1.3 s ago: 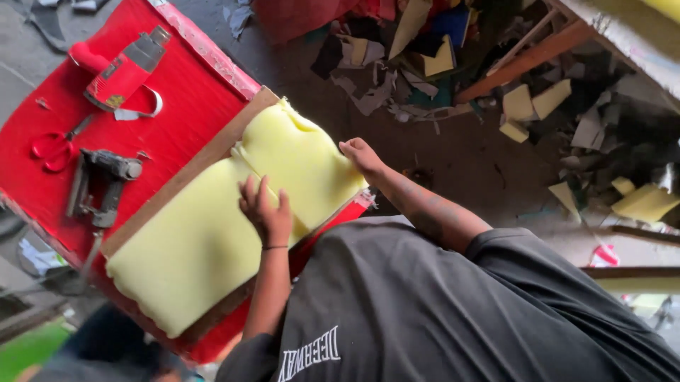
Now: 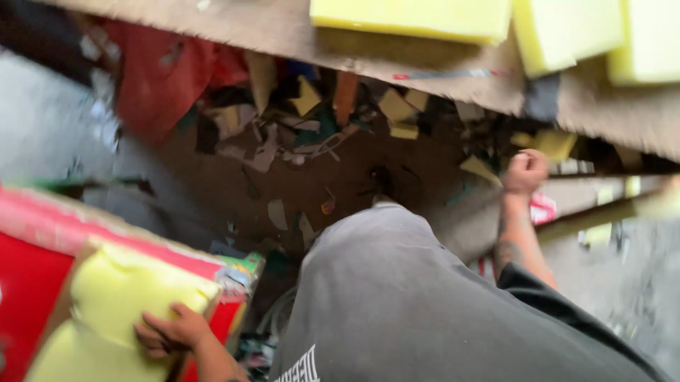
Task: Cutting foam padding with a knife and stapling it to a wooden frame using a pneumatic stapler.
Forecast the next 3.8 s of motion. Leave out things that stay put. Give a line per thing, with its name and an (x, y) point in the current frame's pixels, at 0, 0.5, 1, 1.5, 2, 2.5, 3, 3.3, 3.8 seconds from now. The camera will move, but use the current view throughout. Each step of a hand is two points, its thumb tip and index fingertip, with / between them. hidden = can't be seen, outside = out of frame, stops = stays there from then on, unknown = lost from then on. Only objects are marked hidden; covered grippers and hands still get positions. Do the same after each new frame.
small square yellow foam piece: (568, 27) (565, 32) (258, 69) (145, 326) (57, 356) outside (117, 345) (123, 341) (119, 340)
left hand: (171, 305)/(143, 314) (323, 280)/(302, 286) (270, 285)/(258, 290) (216, 320)/(196, 324) (92, 354)/outside (118, 375)/outside (153, 339)/(183, 351) (155, 338)/(186, 348) (151, 338)/(176, 347)
right hand: (524, 154)/(522, 150) (532, 36)/(564, 24) (314, 197)/(304, 167) (192, 275)/(150, 263) (64, 304)/(59, 294) (58, 363)/(58, 367) outside (20, 278)/(11, 281) (35, 262)/(28, 264)

